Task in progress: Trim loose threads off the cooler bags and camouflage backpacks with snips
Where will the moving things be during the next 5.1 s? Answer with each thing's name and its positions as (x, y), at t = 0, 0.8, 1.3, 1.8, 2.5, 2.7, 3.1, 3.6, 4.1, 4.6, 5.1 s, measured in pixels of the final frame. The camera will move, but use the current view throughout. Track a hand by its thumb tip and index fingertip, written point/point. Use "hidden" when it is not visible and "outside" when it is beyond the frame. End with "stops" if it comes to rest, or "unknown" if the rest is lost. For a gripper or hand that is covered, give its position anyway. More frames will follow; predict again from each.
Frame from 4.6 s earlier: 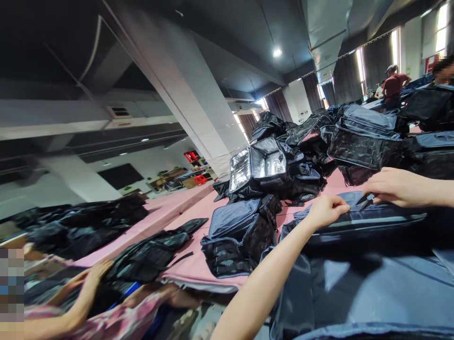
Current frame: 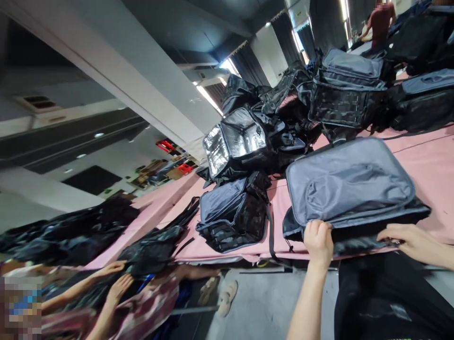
black thread snips with red ribbon: (389, 240) (397, 232) (396, 249) (392, 247) (391, 242) (393, 242) (383, 242) (387, 243) (383, 241) (381, 239) (450, 231)
left hand: (324, 224)/(331, 229) (367, 235)/(371, 240) (371, 231)/(374, 237) (371, 232)/(374, 238) (373, 232)/(373, 238) (372, 231)/(374, 238) (371, 232)/(375, 241) (370, 233)/(374, 240) (371, 233)/(374, 240) (370, 232)/(372, 238) (364, 232)/(363, 241)
right hand: (396, 236)/(377, 238) (379, 224)/(394, 243) (393, 253)/(389, 249) (388, 248)/(382, 244) (390, 246)/(385, 242) (391, 248)/(386, 245) (385, 248)/(378, 245) (386, 247)/(382, 248) (386, 246)/(380, 243) (385, 244)/(384, 249) (434, 229)/(428, 231)

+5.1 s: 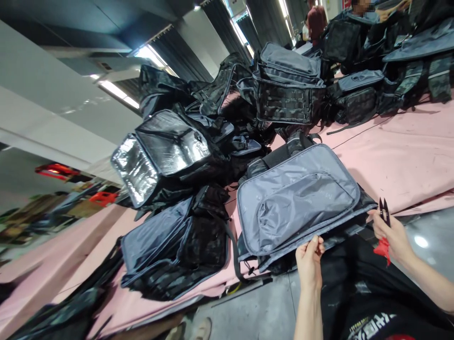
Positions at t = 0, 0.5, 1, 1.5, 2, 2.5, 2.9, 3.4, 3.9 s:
black thread snips with red ribbon: (384, 213) (390, 208) (378, 223) (376, 240) (378, 240) (377, 240) (375, 239) (384, 250) (378, 251)
left hand: (318, 237)/(320, 245) (285, 258)/(287, 265) (288, 282)/(287, 284) (319, 256)/(319, 258) (357, 239)/(361, 235) (359, 234)/(362, 238) (363, 233)/(363, 235) (359, 234)/(361, 237) (359, 235)/(362, 239)
right hand: (374, 215)/(371, 217) (380, 208)/(377, 212) (367, 221)/(370, 226) (363, 236)/(368, 239) (366, 234)/(369, 240) (364, 234)/(367, 239) (364, 234)/(368, 239) (382, 244)/(376, 252) (373, 242)/(372, 255)

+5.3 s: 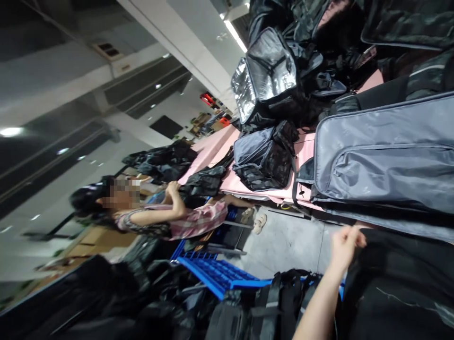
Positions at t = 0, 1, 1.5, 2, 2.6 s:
camouflage backpack with grey lining: (390, 161) (386, 205) (408, 203) (414, 192) (414, 189)
black thread snips with red ribbon: hidden hidden hidden outside (426, 242)
left hand: (359, 227)/(362, 237) (324, 212)/(322, 211) (350, 218)/(354, 223) (389, 240)/(387, 229) (385, 237)/(388, 234)

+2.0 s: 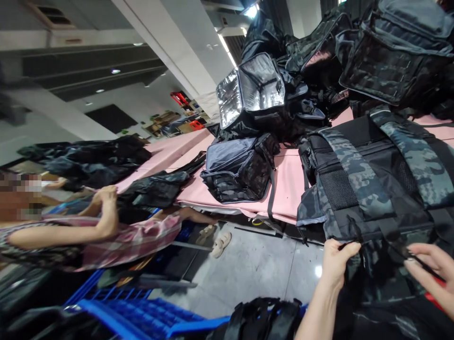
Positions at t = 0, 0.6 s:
black thread snips with red ribbon: (415, 260) (390, 249)
right hand: (400, 265)/(400, 252) (385, 255)/(384, 249)

